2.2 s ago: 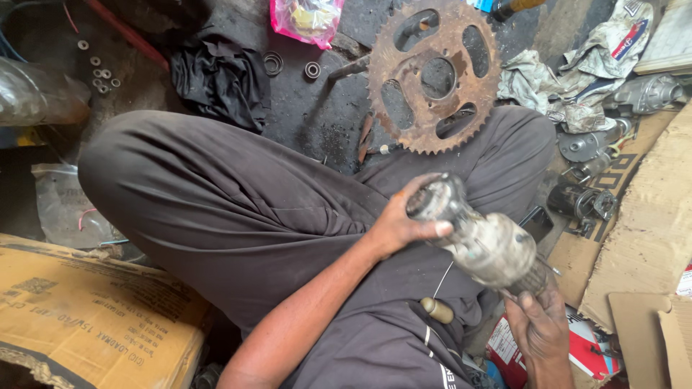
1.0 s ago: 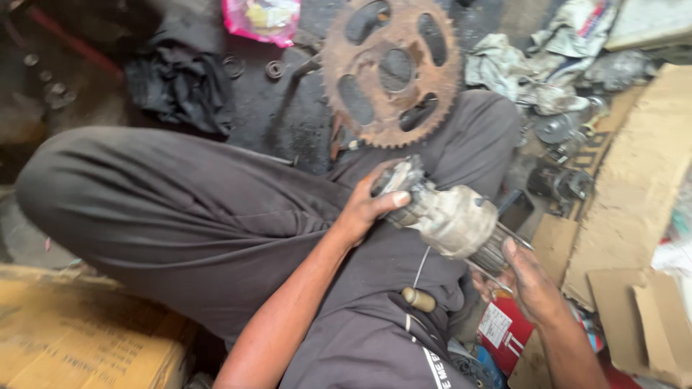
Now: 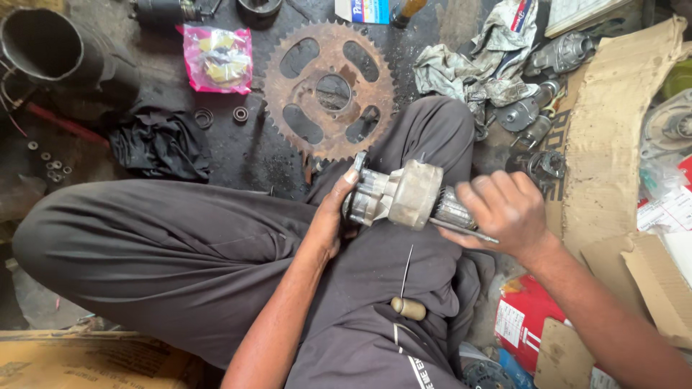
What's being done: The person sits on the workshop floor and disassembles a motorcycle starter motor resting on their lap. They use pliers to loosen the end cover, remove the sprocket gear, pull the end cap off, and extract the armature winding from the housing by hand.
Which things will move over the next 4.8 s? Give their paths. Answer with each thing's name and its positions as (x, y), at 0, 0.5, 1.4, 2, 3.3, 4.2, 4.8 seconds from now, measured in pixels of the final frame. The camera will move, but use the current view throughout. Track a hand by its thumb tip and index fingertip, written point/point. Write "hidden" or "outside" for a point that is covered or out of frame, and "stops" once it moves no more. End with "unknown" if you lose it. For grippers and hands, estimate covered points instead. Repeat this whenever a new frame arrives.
metal starter motor assembly: (413, 196) (412, 190) (420, 178) (429, 181) (427, 184) (433, 184) (423, 182)
left hand: (349, 174)/(369, 192) (350, 168)/(370, 188) (369, 173)/(380, 201) (380, 178)/(387, 193) (380, 173)/(371, 175) (383, 175)/(372, 177) (373, 175)/(366, 184)
right hand: (442, 225)/(465, 187) (448, 222)/(462, 176) (456, 196)/(464, 160) (457, 201)/(468, 155) (458, 206)/(471, 161) (472, 212)/(474, 169) (456, 207)/(469, 168)

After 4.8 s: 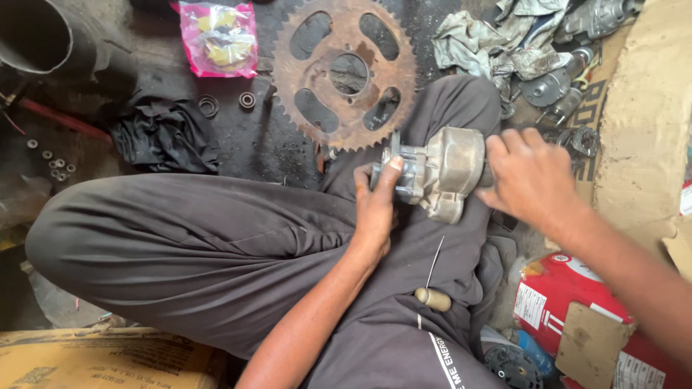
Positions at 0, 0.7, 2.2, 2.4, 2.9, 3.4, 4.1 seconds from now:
metal starter motor assembly: (448, 169) (450, 171) (467, 174) (467, 174) (465, 174) (455, 169) (452, 177)
left hand: (394, 163)/(385, 172) (392, 165)/(385, 174) (437, 179)/(396, 170) (437, 176)/(395, 167) (434, 177)/(398, 168) (415, 167)/(390, 163) (400, 180)/(390, 179)
right hand: (482, 194)/(498, 153) (484, 196)/(498, 137) (504, 204)/(510, 160) (504, 206)/(504, 158) (498, 207)/(500, 161) (487, 200)/(506, 145) (488, 205)/(492, 156)

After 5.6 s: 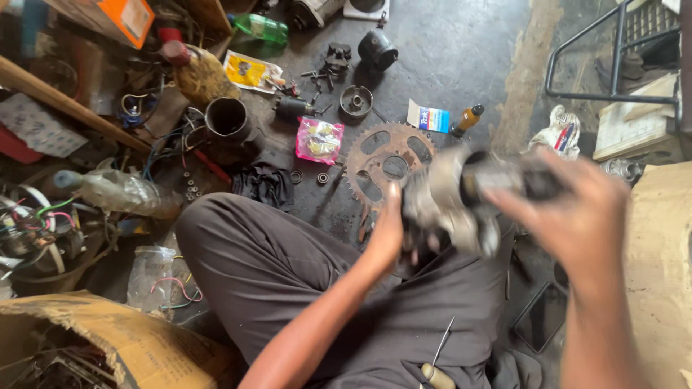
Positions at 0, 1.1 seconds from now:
metal starter motor assembly: (460, 197) (412, 136)
left hand: (392, 188)/(422, 203) (392, 165)/(377, 134)
right hand: (495, 193)/(528, 159) (480, 250)/(508, 241)

